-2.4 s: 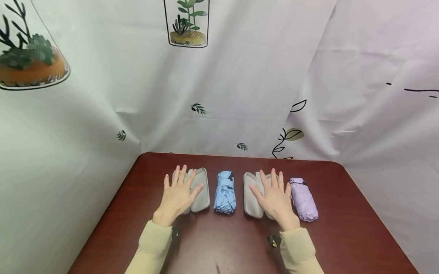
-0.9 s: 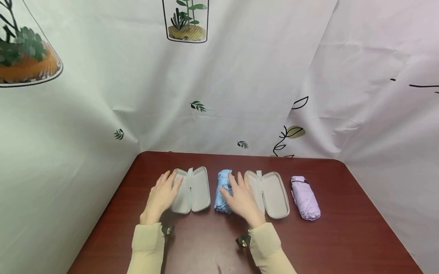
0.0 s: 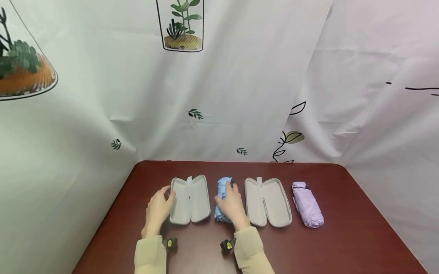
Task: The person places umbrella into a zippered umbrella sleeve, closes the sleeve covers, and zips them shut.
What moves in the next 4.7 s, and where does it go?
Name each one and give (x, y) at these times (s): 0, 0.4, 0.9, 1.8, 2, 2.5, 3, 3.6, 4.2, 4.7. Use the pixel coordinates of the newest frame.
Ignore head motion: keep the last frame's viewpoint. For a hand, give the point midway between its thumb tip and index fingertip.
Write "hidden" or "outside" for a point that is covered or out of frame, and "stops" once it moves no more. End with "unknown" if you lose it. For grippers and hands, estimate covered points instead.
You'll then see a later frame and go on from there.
blue folded umbrella: (224, 199) (224, 199) (224, 200) (207, 197) (199, 198) (203, 198) (205, 200) stops
right hand: (219, 190) (220, 191) (221, 192) (207, 188) (198, 189) stops

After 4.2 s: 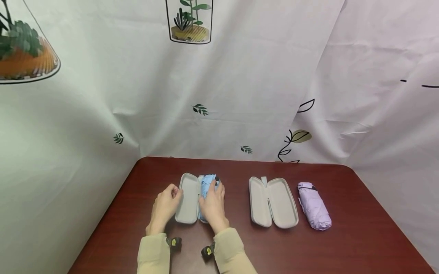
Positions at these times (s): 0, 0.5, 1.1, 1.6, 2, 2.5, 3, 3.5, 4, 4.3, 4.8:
blue zippered umbrella case: (197, 199) (198, 198) (199, 198) (200, 198) (200, 198) (202, 197) (203, 198) (205, 198) (207, 197) (207, 198) (210, 198)
left hand: (175, 194) (176, 193) (177, 192) (178, 190) (180, 187) (181, 184) (186, 183) (190, 184) (193, 184) (196, 185) (202, 189)
right hand: (205, 190) (205, 189) (218, 185) (219, 194) stops

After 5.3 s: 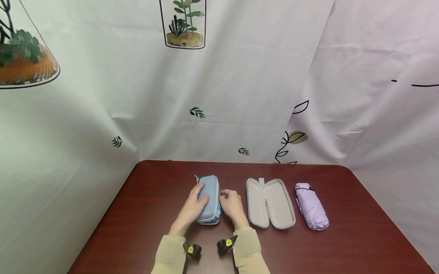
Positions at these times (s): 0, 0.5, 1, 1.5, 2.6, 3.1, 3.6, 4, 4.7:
left hand: (202, 191) (204, 191) (207, 193) (206, 193) (192, 195) (192, 198) (191, 199) (188, 205) (185, 207)
right hand: (216, 196) (217, 198) (217, 198) (215, 191) (204, 196) stops

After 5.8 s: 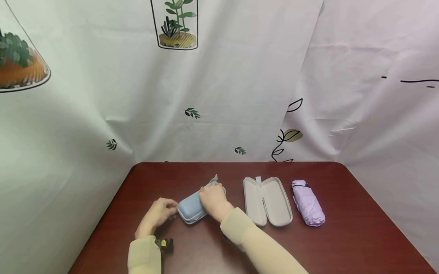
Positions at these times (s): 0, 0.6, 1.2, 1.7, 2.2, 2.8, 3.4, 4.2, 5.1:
left hand: (173, 213) (172, 213) (171, 215) (171, 220) (173, 225) (172, 224) (172, 224) (177, 221) (178, 221)
right hand: (201, 194) (201, 197) (202, 201) (202, 202) (201, 201) (200, 199) (200, 204) (198, 205) (196, 205)

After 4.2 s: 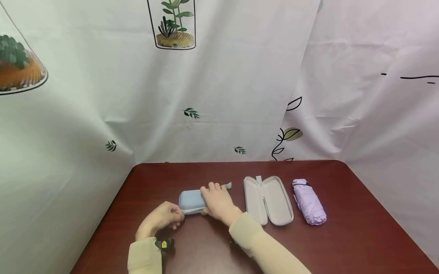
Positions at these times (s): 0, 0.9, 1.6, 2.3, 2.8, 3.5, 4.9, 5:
left hand: (178, 222) (179, 222) (186, 221) (187, 221) (186, 220) (193, 222) (191, 222) (189, 221)

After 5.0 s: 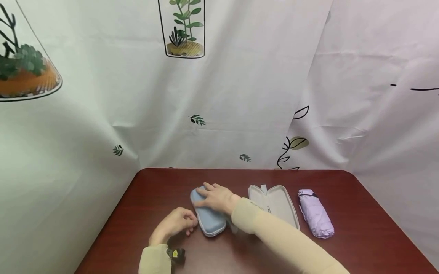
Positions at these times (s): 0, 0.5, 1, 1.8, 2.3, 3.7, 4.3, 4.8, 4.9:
left hand: (193, 228) (186, 225) (184, 222) (175, 223) (174, 227) (177, 227) (180, 223) (185, 212) (187, 210)
right hand: (199, 208) (204, 209) (204, 208) (208, 211) (208, 215) (207, 216) (206, 216) (206, 212) (206, 211)

